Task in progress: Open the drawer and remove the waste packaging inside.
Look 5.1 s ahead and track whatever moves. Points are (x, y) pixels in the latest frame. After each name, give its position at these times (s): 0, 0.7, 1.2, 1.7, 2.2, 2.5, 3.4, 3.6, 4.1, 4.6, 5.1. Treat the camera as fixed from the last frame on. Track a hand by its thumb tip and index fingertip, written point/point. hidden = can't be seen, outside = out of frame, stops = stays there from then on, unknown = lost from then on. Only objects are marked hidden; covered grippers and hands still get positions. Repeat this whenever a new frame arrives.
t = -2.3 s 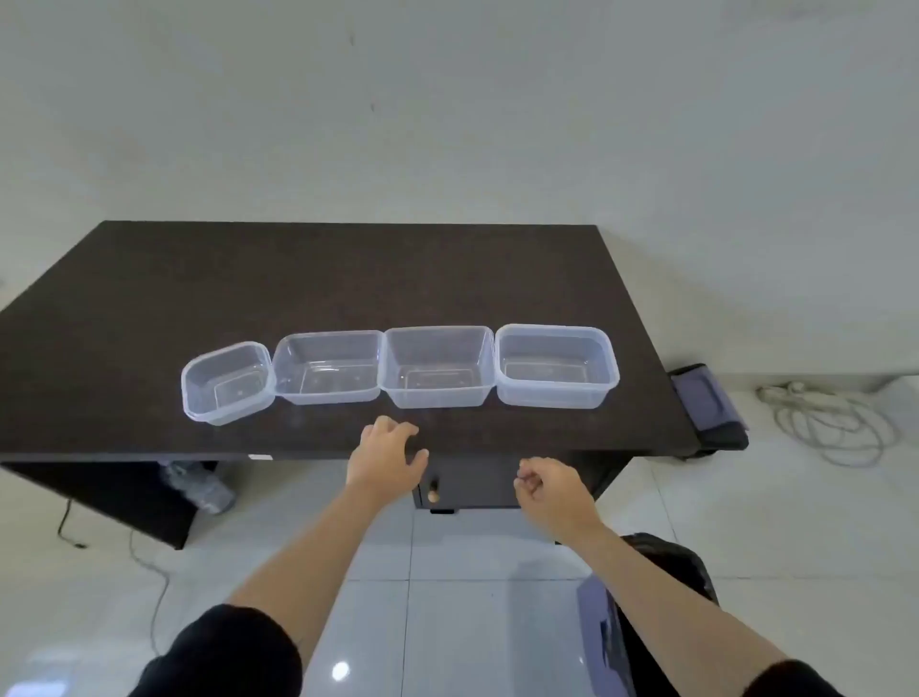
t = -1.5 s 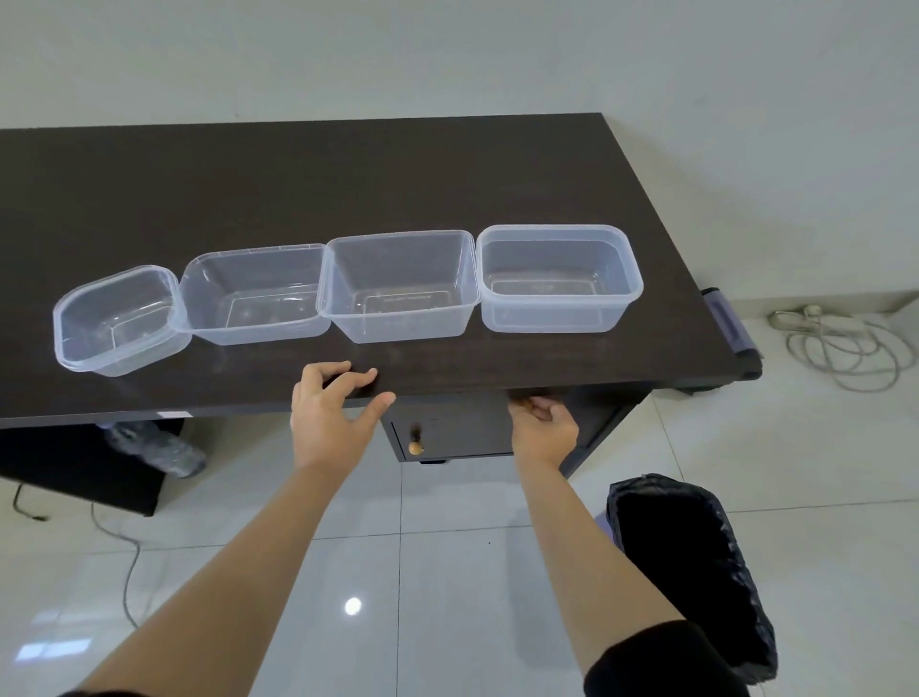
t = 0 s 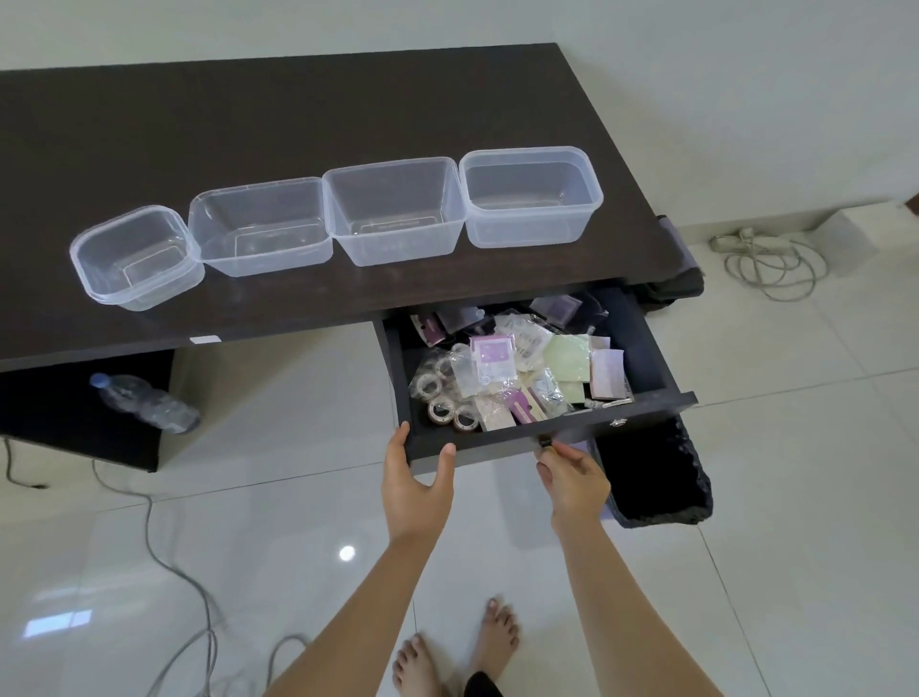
bunch of clear and pink wrappers: (481, 359) (481, 359) (481, 359) (481, 359) (494, 371) (486, 366) (469, 368) (469, 367) (534, 360) (751, 321) (762, 395)
bunch of clear and white wrappers: (531, 331) (531, 331) (531, 331) (531, 331) (541, 348) (539, 350) (540, 358) (556, 332) (628, 331) (798, 317) (810, 396)
left hand: (449, 447)/(408, 423) (450, 485)/(409, 455) (473, 438)/(446, 407) (511, 402)/(443, 364) (504, 409)/(462, 336) (500, 398)/(461, 361) (472, 387)/(448, 381) (474, 386)/(447, 377) (540, 382)/(517, 389) (749, 334)/(746, 349) (759, 412)/(769, 421)
right hand: (540, 451)/(552, 444) (542, 490)/(558, 481) (541, 398)/(559, 387) (508, 363)/(551, 307) (518, 389)/(532, 341) (530, 387)/(541, 352) (542, 370)/(555, 363) (552, 344)/(573, 341) (628, 337)/(658, 344) (804, 316)/(820, 282) (815, 402)/(823, 387)

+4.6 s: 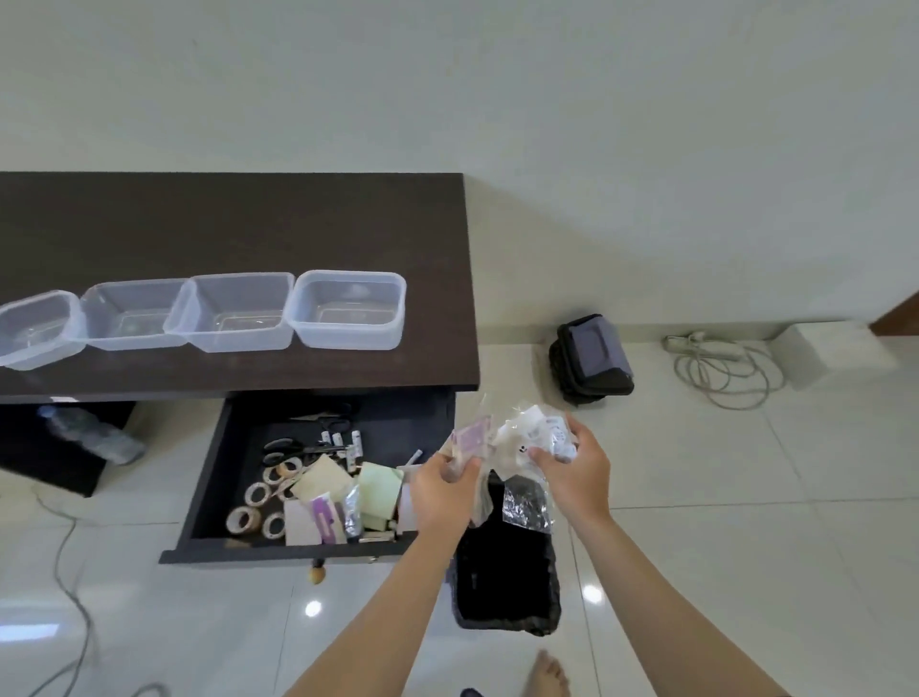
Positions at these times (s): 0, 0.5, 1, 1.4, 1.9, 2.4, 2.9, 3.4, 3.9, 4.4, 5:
bunch of clear and pink wrappers: (470, 446) (509, 521) (481, 554) (480, 561) (485, 570) stops
bunch of clear and white wrappers: (534, 446) (581, 521) (526, 546) (526, 534) (517, 523) hidden hidden hidden hidden hidden hidden
purple and white card blister pack: (326, 519) (326, 519) (326, 519) (326, 519) (326, 519) (326, 519) (326, 519) (366, 500) (455, 451) (512, 505) hidden
clear shiny plastic wrapper: (352, 509) (352, 509) (352, 509) (352, 509) (352, 509) (352, 509) (352, 509) (385, 525) (465, 479) (514, 530) (496, 541)
left hand: (476, 456)/(464, 470) (529, 529)/(527, 539) (500, 555)/(488, 562) (500, 553)/(471, 546) (478, 559)/(467, 550) (315, 501)/(304, 491) (291, 515)/(294, 481) (282, 517)/(289, 502) (360, 511)/(355, 504) (456, 527)/(447, 495) (455, 528)/(446, 495)
right hand: (531, 446)/(562, 415) (583, 527)/(597, 513) (526, 553)/(536, 543) (529, 557)/(537, 537) (527, 534)/(522, 529) (378, 476)/(380, 465) (330, 527)/(342, 487) (367, 489)/(366, 488) (459, 445)/(456, 444) (538, 510)/(532, 502) (516, 542)/(523, 525)

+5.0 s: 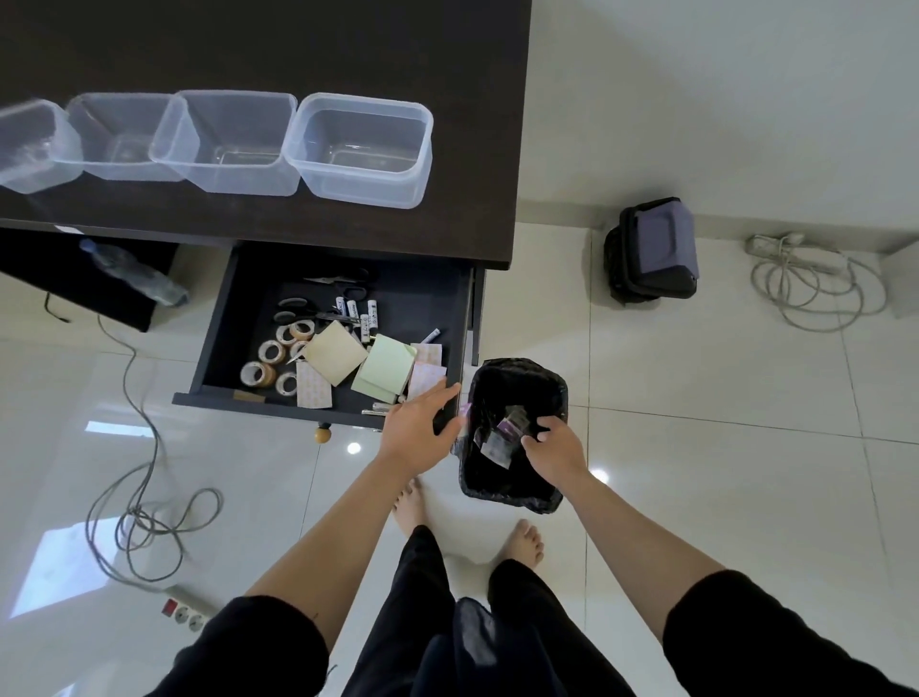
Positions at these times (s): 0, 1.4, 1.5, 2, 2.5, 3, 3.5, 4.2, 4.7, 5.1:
purple and white card blister pack: hidden (448, 407) (448, 407) (448, 407) (448, 407) (442, 425) (420, 481) (480, 501) (534, 432) hidden
left hand: (463, 414)/(458, 381) (322, 458)/(310, 413) (314, 468)/(295, 422) (388, 483)/(373, 454) (417, 481)/(406, 444) (416, 481)/(405, 443) (390, 497)/(383, 476) (347, 456)/(311, 412) (383, 428)/(323, 403) (381, 428)/(322, 404)
right hand: (527, 436)/(537, 420) (399, 510)/(413, 488) (388, 512)/(402, 490) (417, 477)/(431, 458) (429, 424)/(438, 404) (441, 437)/(441, 422) (426, 484)/(427, 480) (498, 515)/(493, 513) (527, 447)/(535, 441) (498, 418)/(492, 411)

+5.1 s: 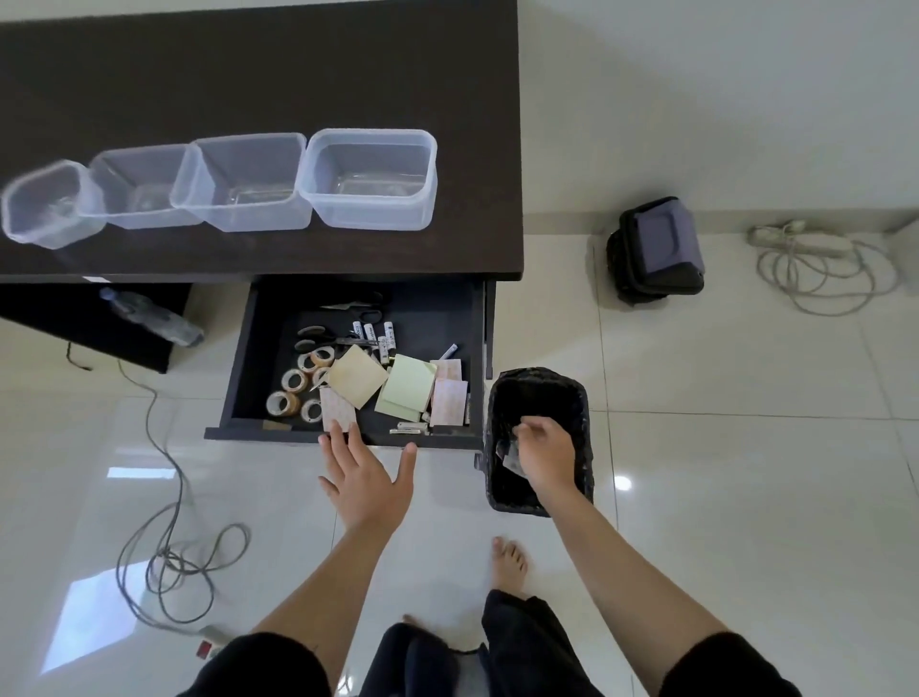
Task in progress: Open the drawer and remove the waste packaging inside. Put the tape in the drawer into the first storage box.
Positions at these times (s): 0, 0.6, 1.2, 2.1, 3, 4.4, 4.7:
pair of small tape rolls: (287, 392) (287, 392) (304, 384) (315, 380) (293, 357) (16, 204) (50, 208)
pair of small tape rolls: (316, 359) (316, 359) (321, 365) (336, 368) (321, 355) (17, 177) (63, 205)
left hand: (409, 446)/(350, 427) (324, 385)/(295, 375) (292, 394)/(300, 361) (299, 380)/(315, 370) (278, 358)/(285, 346) outside/(5, 192) (25, 200)/(40, 195)
right hand: (524, 427)/(517, 421) (389, 358)/(386, 350) (317, 365)/(316, 355) (343, 373)/(328, 362) (322, 343)/(325, 337) (2, 171)/outside (51, 190)/(55, 186)

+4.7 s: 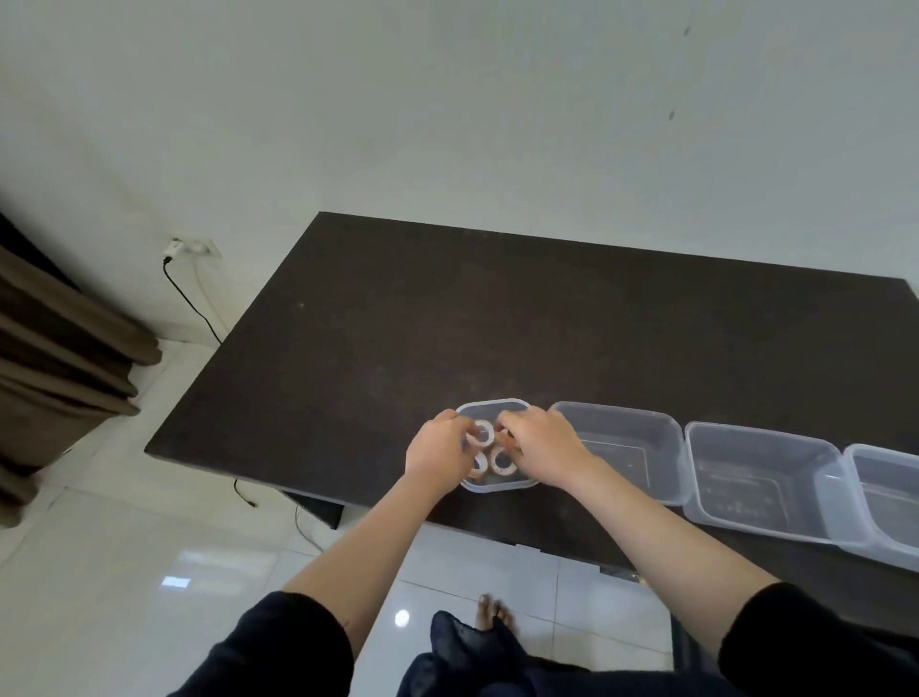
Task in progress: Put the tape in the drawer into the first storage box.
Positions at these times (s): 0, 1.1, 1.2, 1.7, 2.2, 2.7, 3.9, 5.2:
left hand: (470, 442)/(475, 432) (640, 686)/(631, 638) outside/(679, 667) outside outside outside outside outside
right hand: (510, 440)/(506, 432) outside/(677, 691) outside outside outside outside outside outside

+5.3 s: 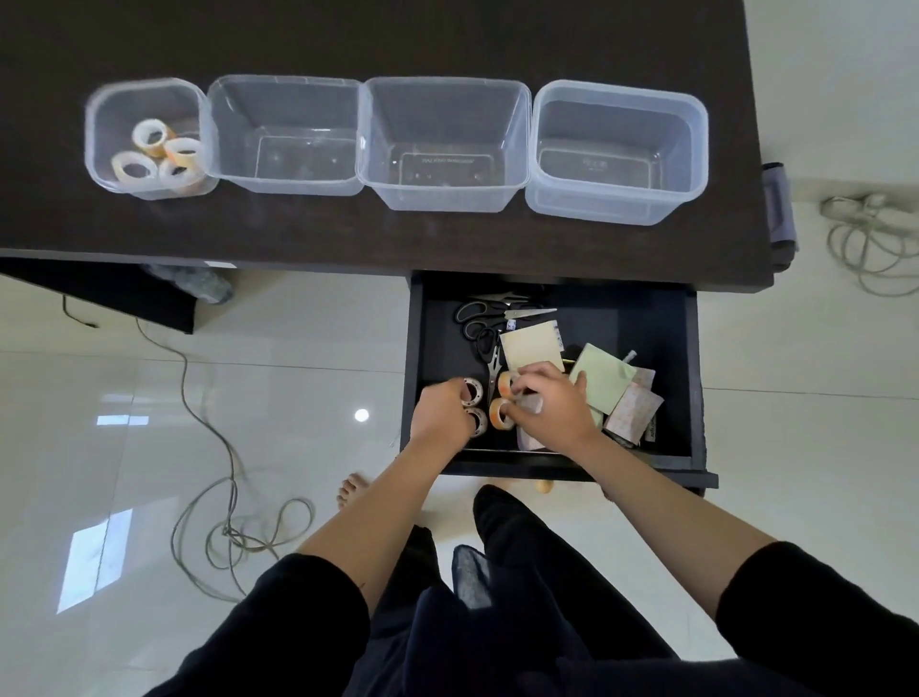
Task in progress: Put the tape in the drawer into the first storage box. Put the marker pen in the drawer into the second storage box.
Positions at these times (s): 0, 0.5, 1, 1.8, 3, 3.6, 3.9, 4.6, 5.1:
pair of small tape rolls: (472, 407) (332, 322) (114, 147) (142, 152) (154, 153) stops
pair of small tape rolls: (504, 400) (387, 305) (173, 131) (176, 140) (190, 137) stops
yellow and pink sticky note pads: (531, 351) (531, 351) (531, 351) (531, 351) (531, 351) (531, 351) (552, 372) (551, 376) (509, 398)
green sticky note pads: (603, 379) (603, 379) (603, 379) (603, 379) (603, 379) (588, 389) (584, 394) (576, 406) (572, 406)
left hand: (459, 413)/(466, 397) (303, 329)/(318, 309) (77, 147)/(90, 123) (114, 147)/(115, 116) (498, 391)/(496, 367) (547, 417)/(540, 370) (533, 422)/(549, 377) (531, 395)/(537, 339) (495, 412)/(476, 379)
right hand: (503, 405)/(512, 398) (378, 318)/(388, 303) (150, 137)/(149, 114) (169, 141)/(153, 116) (550, 392)/(547, 375) (606, 414)/(598, 350) (600, 414)/(603, 382) (589, 421)/(587, 391) (585, 420)/(578, 378)

